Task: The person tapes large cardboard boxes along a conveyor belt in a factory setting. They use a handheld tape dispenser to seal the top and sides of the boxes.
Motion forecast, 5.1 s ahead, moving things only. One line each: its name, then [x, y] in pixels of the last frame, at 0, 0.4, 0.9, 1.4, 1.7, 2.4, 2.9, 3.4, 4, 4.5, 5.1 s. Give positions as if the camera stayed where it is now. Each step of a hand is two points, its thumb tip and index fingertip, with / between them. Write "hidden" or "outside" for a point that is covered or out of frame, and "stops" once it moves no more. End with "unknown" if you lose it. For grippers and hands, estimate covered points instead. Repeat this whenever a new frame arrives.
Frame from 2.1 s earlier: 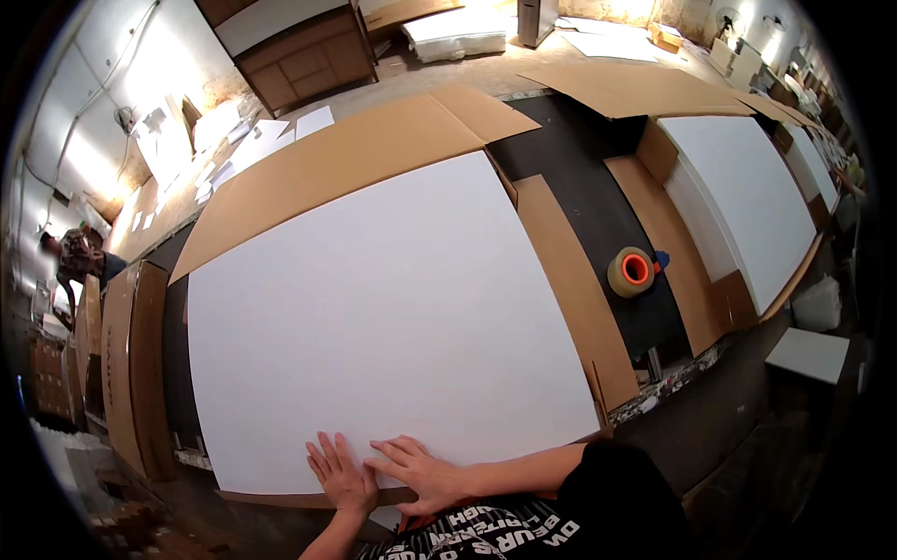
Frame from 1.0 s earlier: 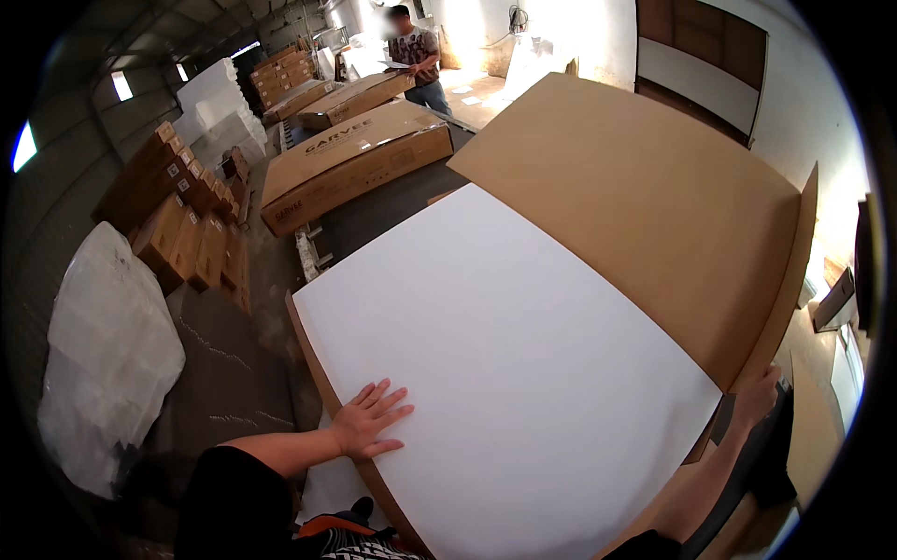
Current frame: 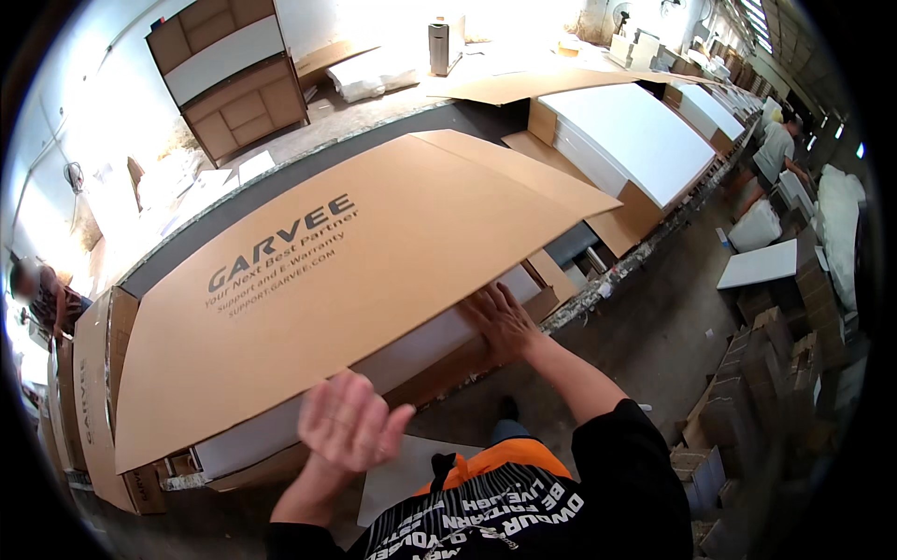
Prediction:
large GARVEE cardboard box: [343, 294] [339, 302] [327, 303] [350, 309] [374, 322] [306, 310] [295, 323] stops
blue and orange tape dispenser: [533, 195] [533, 195] [533, 195] [533, 195] [533, 195] [533, 195] [559, 220] [458, 295] [467, 401] [458, 456] [304, 440]
left hand: [410, 416]/[371, 393] [377, 406]/[365, 359] [353, 415]/[345, 377] [328, 190]/[313, 169] [328, 148]/[317, 162] [428, 400]/[416, 335] [428, 386]/[428, 321] [404, 383]/[387, 332] [408, 385]/[391, 336] [401, 390]/[386, 339] [267, 457]/[262, 424]
right hand: [478, 359]/[463, 301] [462, 370]/[467, 328] [465, 325]/[465, 310] [471, 341]/[468, 329] [463, 347]/[464, 342] [517, 277]/[523, 286] [551, 225]/[550, 220] [477, 293]/[463, 257] [451, 400]/[458, 388] [462, 465]/[457, 441] [322, 447]/[310, 405]

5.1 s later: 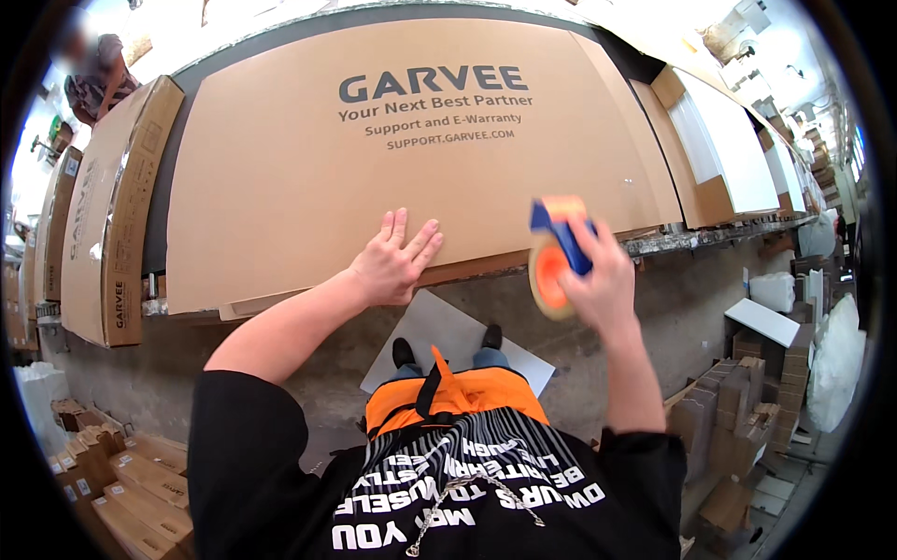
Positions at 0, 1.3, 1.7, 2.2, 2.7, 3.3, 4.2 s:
blue and orange tape dispenser: [559, 258] [430, 365] [245, 201] [290, 326] [295, 356] [360, 352] [422, 285]
left hand: [408, 279]/[435, 235] [266, 315]/[258, 268] [272, 304]/[267, 271] [272, 304]/[265, 274] [268, 301]/[252, 267] [315, 321]/[343, 323] [219, 295]/[214, 296]
right hand: [571, 270]/[573, 223] [445, 372]/[456, 341] [256, 234]/[269, 201] [294, 343]/[307, 332] [335, 378]/[313, 340] [417, 357]/[373, 346] [479, 301]/[435, 287]

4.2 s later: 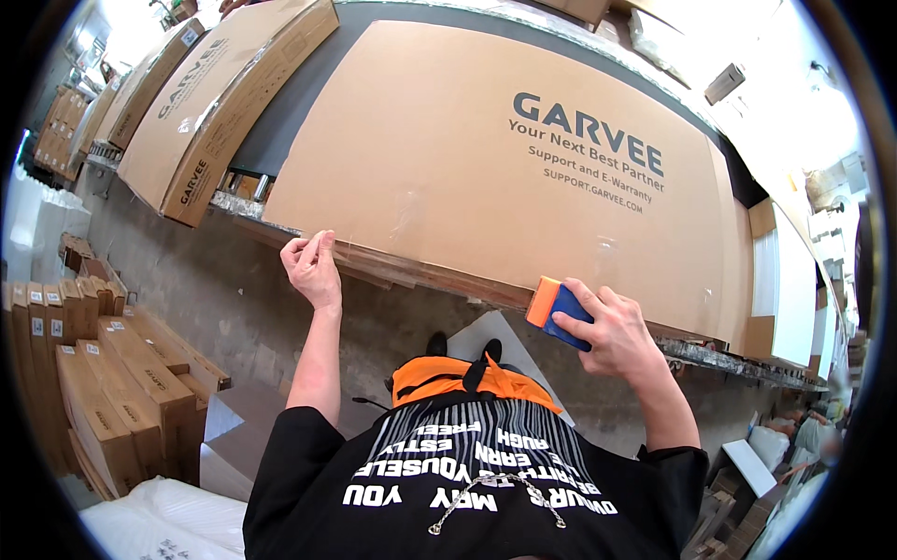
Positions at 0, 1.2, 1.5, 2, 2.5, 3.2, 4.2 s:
large GARVEE cardboard box: [533, 175] [533, 175] [533, 175] [533, 175] [533, 175] [466, 160] [525, 138]
blue and orange tape dispenser: [563, 315] [629, 319] [727, 349] [673, 358] [703, 356] [632, 323] [620, 245]
left hand: [329, 234]/[321, 232] [386, 239]/[381, 213] [580, 304]/[588, 253] [667, 332]/[683, 289] [631, 319]/[652, 271] [344, 261]/[326, 200] [430, 196]/[445, 158]
right hand: [590, 345]/[564, 319] [630, 348]/[629, 331] [706, 368]/[706, 352] [672, 363]/[672, 349] [689, 363]/[703, 316] [648, 351]/[655, 307] [617, 265]/[612, 252]

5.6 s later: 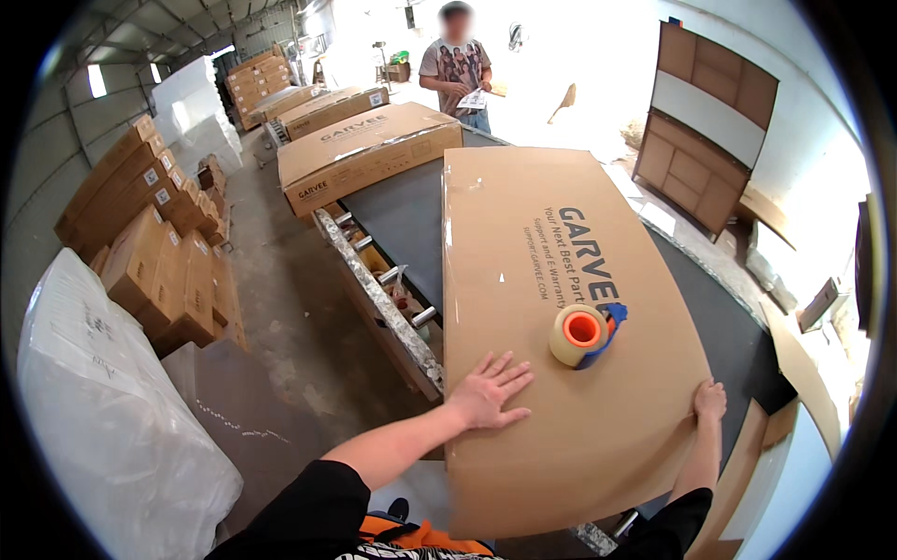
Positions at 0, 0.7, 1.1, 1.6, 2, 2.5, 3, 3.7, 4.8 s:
large GARVEE cardboard box: [561, 308] [536, 350] [526, 350] [538, 336] [546, 317] [535, 290] [535, 290] [535, 290] [540, 298]
blue and orange tape dispenser: [586, 335] [586, 335] [586, 335] [586, 335] [586, 335] [586, 335] [659, 362] [631, 464] [488, 344]
left hand: [526, 413]/[529, 372] [429, 448]/[459, 406] [406, 431]/[436, 393] [439, 458]/[470, 411] [472, 459]/[492, 418] [556, 425]/[573, 390] [583, 427]/[601, 399] [587, 424]/[635, 391] [414, 418]/[427, 358]
right hand: [712, 377]/[714, 390] [606, 489]/[620, 489] [547, 530]/[565, 537] [556, 511]/[570, 501] [594, 470]/[615, 454] [548, 317]/[572, 326] [668, 367]/[668, 353] [631, 464]/[629, 456] [479, 360]/[489, 342]

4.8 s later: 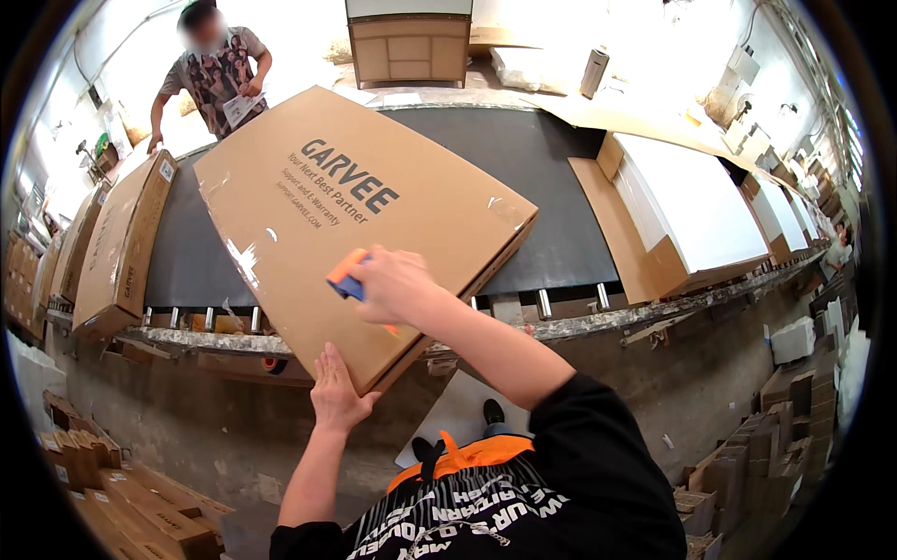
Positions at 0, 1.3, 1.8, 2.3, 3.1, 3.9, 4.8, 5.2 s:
large GARVEE cardboard box: [357, 224] [341, 224] [332, 237] [332, 237] [332, 237] [332, 237] [330, 240] [320, 228]
blue and orange tape dispenser: [364, 284] [553, 228] [548, 291] [465, 308] [331, 467] [371, 429] [404, 440] [498, 389]
left hand: [375, 397]/[332, 347] [497, 259]/[473, 210] [489, 261]/[470, 216] [507, 247]/[498, 245] [377, 378]/[380, 371] [310, 421]/[352, 383] [309, 426]/[333, 399] [454, 278]/[485, 251]
right hand: [369, 303]/[361, 285] [564, 228]/[548, 211] [561, 277]/[532, 265] [489, 296]/[484, 281] [334, 471]/[343, 436] [376, 438]/[386, 406] [410, 464]/[403, 434] [501, 402]/[517, 374]

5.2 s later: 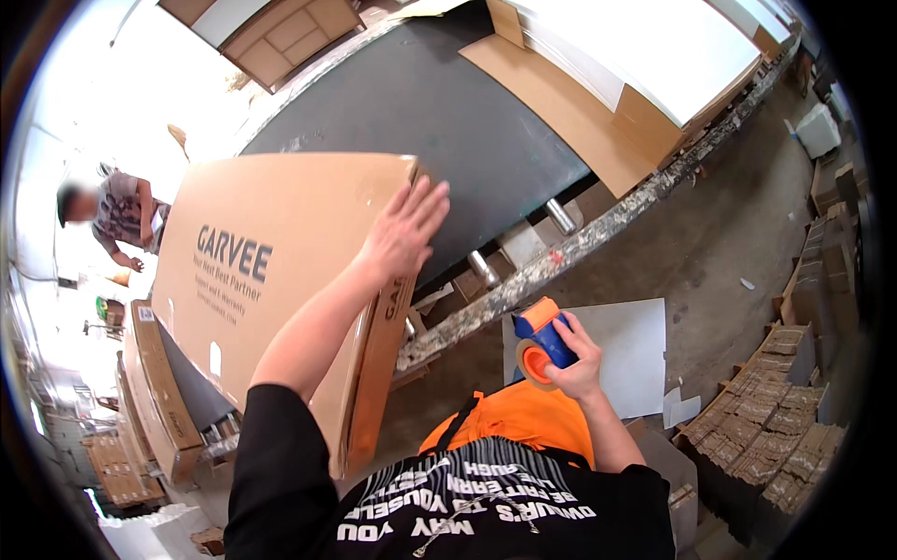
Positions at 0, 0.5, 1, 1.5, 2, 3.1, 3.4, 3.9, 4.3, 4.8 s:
large GARVEE cardboard box: [273, 280] [282, 275] [285, 274] [285, 274] [266, 319] [241, 285] [246, 272] [245, 269] [246, 253] [251, 255]
blue and orange tape dispenser: [544, 344] [539, 274] [428, 268] [408, 414] [373, 329] [238, 225] [245, 290] [216, 334] stops
left hand: [428, 251]/[444, 201] [440, 241]/[423, 243] [459, 303]/[394, 233] [414, 280]/[412, 291] [259, 444]/[236, 445] [413, 351]/[409, 307] [213, 346]/[200, 348] [195, 369]/[186, 380] [194, 388]/[204, 380] [307, 432]/[309, 430]
right hand: [551, 364]/[556, 324] [549, 296]/[551, 255] [434, 256]/[394, 259] [435, 408]/[411, 393] [423, 337]/[421, 282] [281, 186]/[274, 187] [282, 261]/[272, 248] [303, 301]/[309, 261] [383, 268]/[427, 260] [334, 108]/[366, 81]

